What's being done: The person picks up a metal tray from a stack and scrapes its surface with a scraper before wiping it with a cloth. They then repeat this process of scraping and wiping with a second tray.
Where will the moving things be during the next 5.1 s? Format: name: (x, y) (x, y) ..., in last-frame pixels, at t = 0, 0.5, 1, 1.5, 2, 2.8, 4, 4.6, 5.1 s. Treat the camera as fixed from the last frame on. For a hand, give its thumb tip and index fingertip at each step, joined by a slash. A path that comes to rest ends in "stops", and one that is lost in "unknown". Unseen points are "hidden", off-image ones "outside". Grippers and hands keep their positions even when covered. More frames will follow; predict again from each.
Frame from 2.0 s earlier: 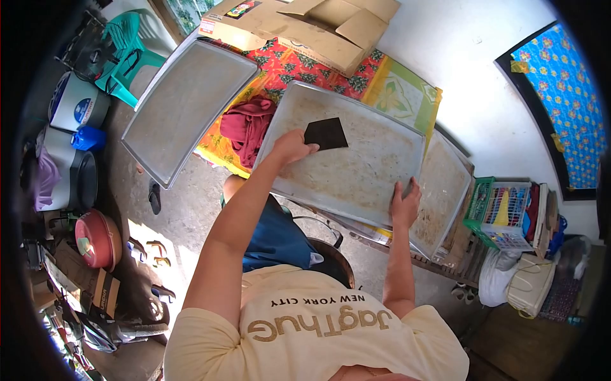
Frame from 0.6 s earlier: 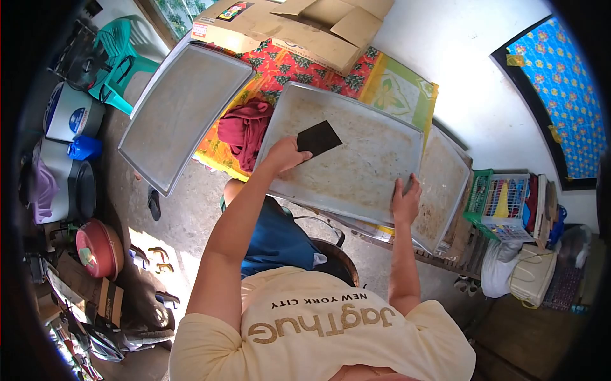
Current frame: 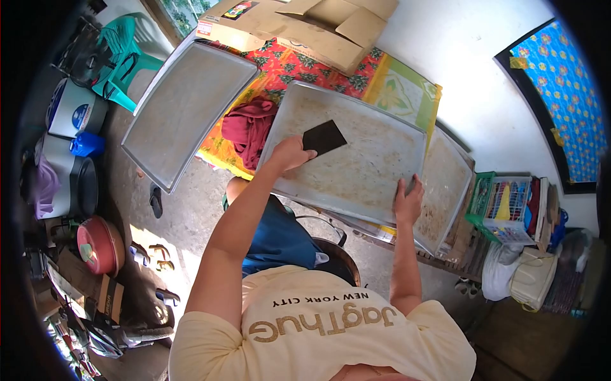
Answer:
black flat scraper: (324, 138) (325, 139) (327, 143) (327, 134) (329, 134) (324, 151) (326, 152) (331, 157) (332, 152)
left hand: (313, 157)/(308, 151) (312, 157)/(309, 150) (314, 156)/(309, 149) (319, 151)/(312, 145) (318, 153)/(311, 147) (314, 167)/(310, 159) (315, 169)/(309, 162) (320, 171)/(316, 161) (322, 168)/(317, 160)

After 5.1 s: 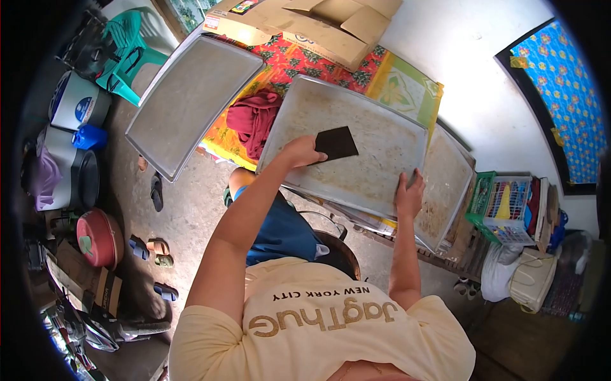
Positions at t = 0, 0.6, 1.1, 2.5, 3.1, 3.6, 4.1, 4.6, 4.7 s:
black flat scraper: (335, 144) (338, 148) (340, 151) (329, 165) (329, 115) (335, 115) (335, 114) (338, 115) (339, 117)
left hand: (325, 159)/(320, 152) (327, 160)/(326, 151) (326, 162)/(326, 152) (317, 179)/(315, 169) (323, 131)/(321, 124) (326, 129)/(321, 126) stops

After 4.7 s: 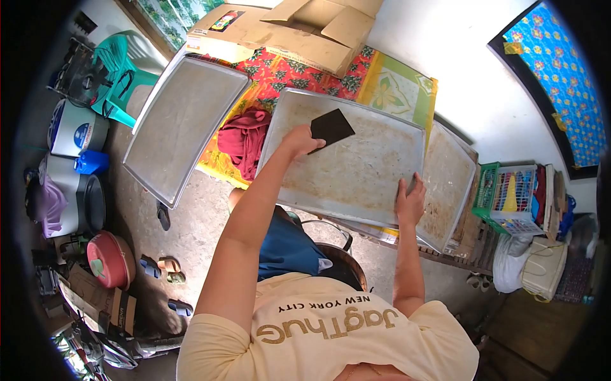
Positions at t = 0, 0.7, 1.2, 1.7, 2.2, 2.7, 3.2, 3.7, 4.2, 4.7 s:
black flat scraper: (331, 128) (338, 127) (334, 118) (338, 115) (346, 119) (354, 118) (371, 125) (374, 137) (317, 129) (300, 126)
left hand: (323, 144)/(317, 139) (330, 144)/(325, 139) (328, 133)/(321, 129) (332, 132)/(324, 129) (337, 134)/(329, 131) (347, 134)/(339, 130) (363, 138)/(354, 133) (364, 152)/(361, 144) (314, 147)/(308, 139) (292, 142)/(286, 134)

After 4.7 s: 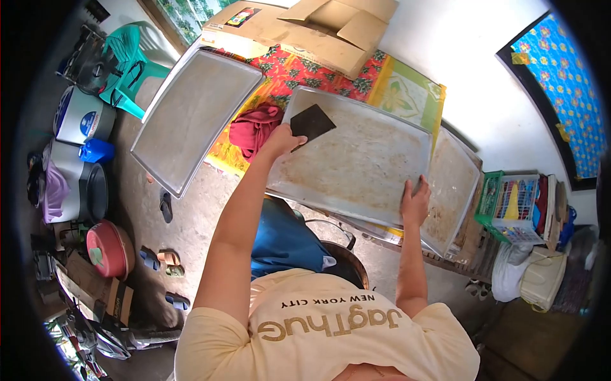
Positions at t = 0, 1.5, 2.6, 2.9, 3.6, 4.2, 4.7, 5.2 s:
black flat scraper: (311, 124) (305, 111) (304, 141) (308, 144) (310, 142) (312, 143) (314, 151) (312, 158)
left hand: (303, 139)/(296, 131) (304, 127)/(294, 123) (300, 158)/(297, 153) (301, 159)/(297, 158) (302, 158)/(296, 156) (303, 158)/(298, 155) (305, 168)/(304, 160) (298, 173)/(296, 167)

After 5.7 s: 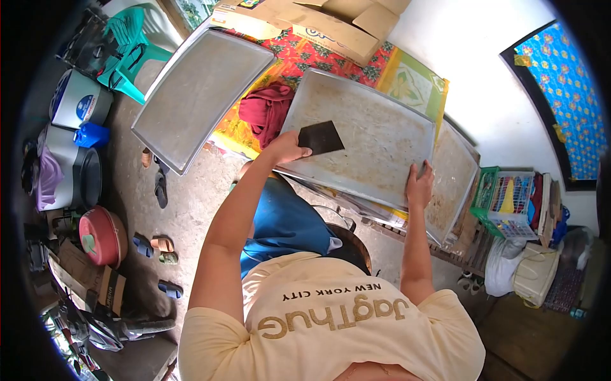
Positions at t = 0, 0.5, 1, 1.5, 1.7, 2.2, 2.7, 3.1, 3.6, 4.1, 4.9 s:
black flat scraper: (320, 138) (322, 140) (321, 154) (327, 159) (317, 132) (331, 147) (331, 151) (305, 135) (307, 133) (308, 127) (333, 147)
left hand: (310, 153)/(308, 145) (310, 153)/(309, 144) (309, 167)/(310, 157) (311, 169)/(312, 158) (309, 149)/(303, 144) (320, 167)/(312, 163) (296, 174)/(273, 157) (283, 168)/(269, 156) (282, 166)/(267, 151) stops
right hand: (415, 165)/(427, 162) (414, 166)/(427, 162) (415, 166)/(427, 162) (415, 166)/(427, 162) (415, 165)/(428, 162) (331, 168)/(347, 150) (340, 144)/(337, 127) (305, 142)/(300, 127) (306, 148)/(299, 134) (304, 141)/(303, 127) (328, 160)/(329, 143)

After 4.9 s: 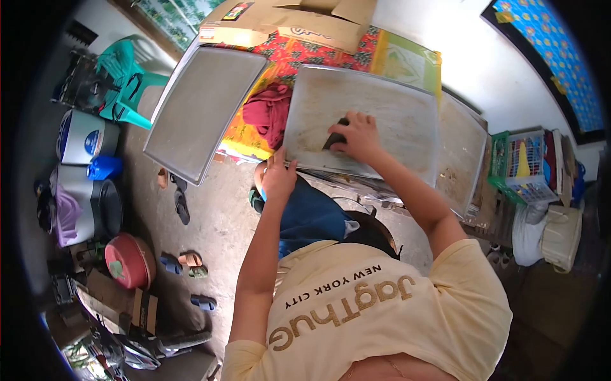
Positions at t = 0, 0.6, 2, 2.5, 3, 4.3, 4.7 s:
black flat scraper: (337, 133) (429, 129) (423, 102) (399, 125) (397, 135) (394, 69) (394, 58)
left hand: (294, 163)/(280, 147) (311, 163)/(297, 144) (311, 165)/(296, 145) (311, 166)/(296, 146) (301, 163)/(292, 143) (295, 146)/(288, 133) (284, 157)/(275, 146)
right hand: (335, 147)/(333, 131) (423, 121)/(432, 117) (417, 96)/(428, 93) (391, 127)/(399, 120) (397, 124)/(397, 117) (405, 76)/(412, 71) (310, 75)/(324, 59)

